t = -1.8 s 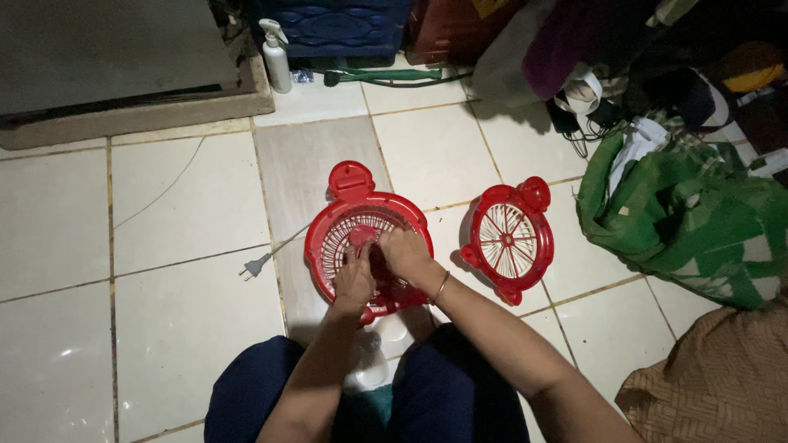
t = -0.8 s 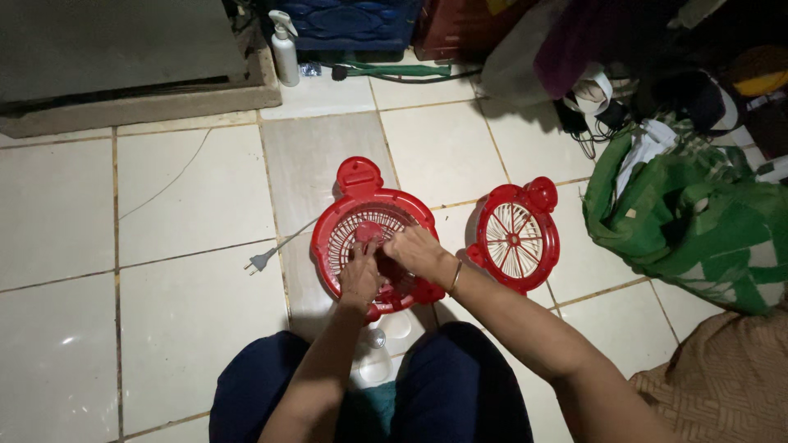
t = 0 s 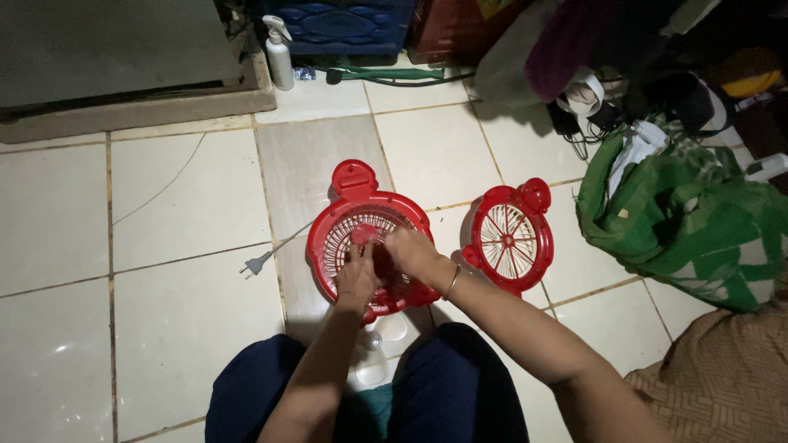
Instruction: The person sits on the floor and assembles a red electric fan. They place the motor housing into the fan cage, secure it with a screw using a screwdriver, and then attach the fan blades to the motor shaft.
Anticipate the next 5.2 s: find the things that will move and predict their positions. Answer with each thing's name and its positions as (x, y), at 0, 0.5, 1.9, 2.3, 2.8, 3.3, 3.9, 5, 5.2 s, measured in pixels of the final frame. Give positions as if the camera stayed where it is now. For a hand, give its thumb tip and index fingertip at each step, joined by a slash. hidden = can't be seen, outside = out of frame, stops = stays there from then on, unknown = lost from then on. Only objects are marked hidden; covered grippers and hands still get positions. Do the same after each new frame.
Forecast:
translucent fan blade: (372, 340) (372, 340) (372, 340) (372, 340) (372, 340) (372, 340) (389, 339) (381, 250) (381, 247)
yellow-handled screwdriver: (379, 242) (381, 239) hidden hidden (429, 256) (419, 278) (428, 286) (416, 243) (410, 243)
left hand: (382, 283)/(370, 238) (377, 280)/(370, 240) (365, 262)/(356, 265) (363, 269)/(354, 262) (372, 267)/(364, 253) (386, 346)/(392, 339) (383, 342)/(385, 333) (380, 261)/(377, 238) (380, 253)/(376, 232)
right hand: (396, 250)/(395, 248) (395, 251)/(399, 249) (396, 249)/(399, 251) (394, 243)/(411, 237) (433, 255)/(428, 255) (425, 286)/(422, 278) (432, 299)/(431, 292) (397, 254)/(397, 250) (394, 252)/(396, 248)

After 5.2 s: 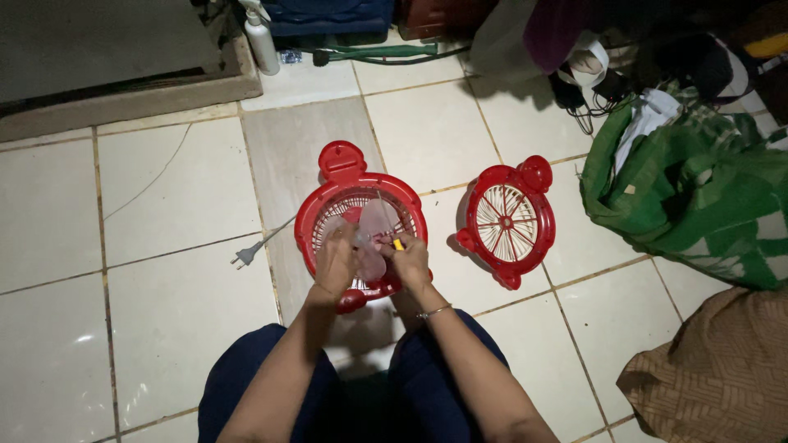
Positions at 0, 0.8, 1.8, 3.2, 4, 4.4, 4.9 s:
translucent fan blade: (363, 240) (346, 226) (364, 237) (369, 235) (360, 240) (364, 237) (365, 232)
yellow-handled screwdriver: (394, 235) (383, 225) (388, 233) (405, 224) (384, 240) stops
left hand: (361, 247)/(356, 226) (336, 234)/(340, 220) (360, 245)/(359, 225) (347, 245)/(353, 234) (362, 239)/(360, 247) (361, 239)/(357, 245) (364, 237)/(360, 237)
right hand: (378, 245)/(380, 241) (364, 227)/(360, 222) (381, 249)/(382, 237) (402, 241)/(392, 238) (387, 252)/(379, 235) stops

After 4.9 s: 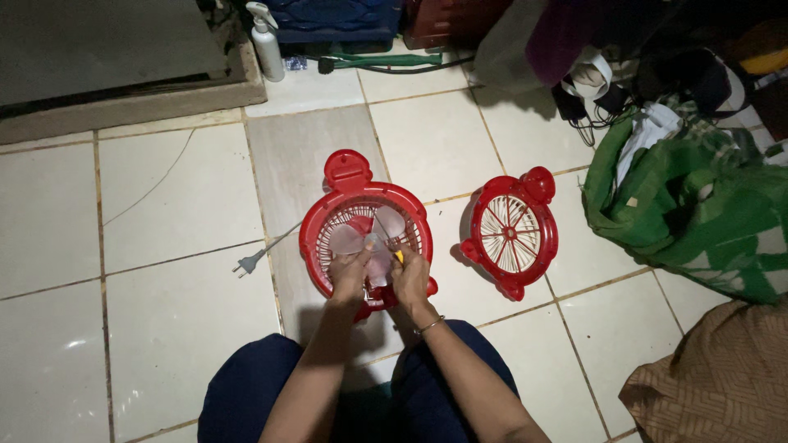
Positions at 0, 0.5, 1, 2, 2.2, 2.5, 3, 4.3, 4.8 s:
translucent fan blade: (371, 242) (371, 246) (371, 247) (364, 254) (364, 253) (360, 252) (363, 256) (403, 243) (404, 236)
yellow-handled screwdriver: (394, 249) (392, 253) (389, 253) (370, 248) (370, 247) (369, 247) (371, 246) (423, 252) (420, 244)
left hand: (369, 248)/(365, 247) (370, 247)/(357, 241) (369, 252)/(348, 251) (357, 264)/(333, 244) (345, 269)/(332, 243) (345, 269)/(333, 245) (328, 265)/(307, 240) (355, 288)/(326, 263) (356, 285)/(316, 256)
right hand: (399, 262)/(390, 246) (398, 263)/(390, 251) (396, 264)/(389, 252) (368, 256)/(381, 237) (369, 259)/(373, 242) (369, 260)/(370, 242) (369, 261)/(375, 246) (412, 255)/(407, 237) (420, 239)/(417, 246)

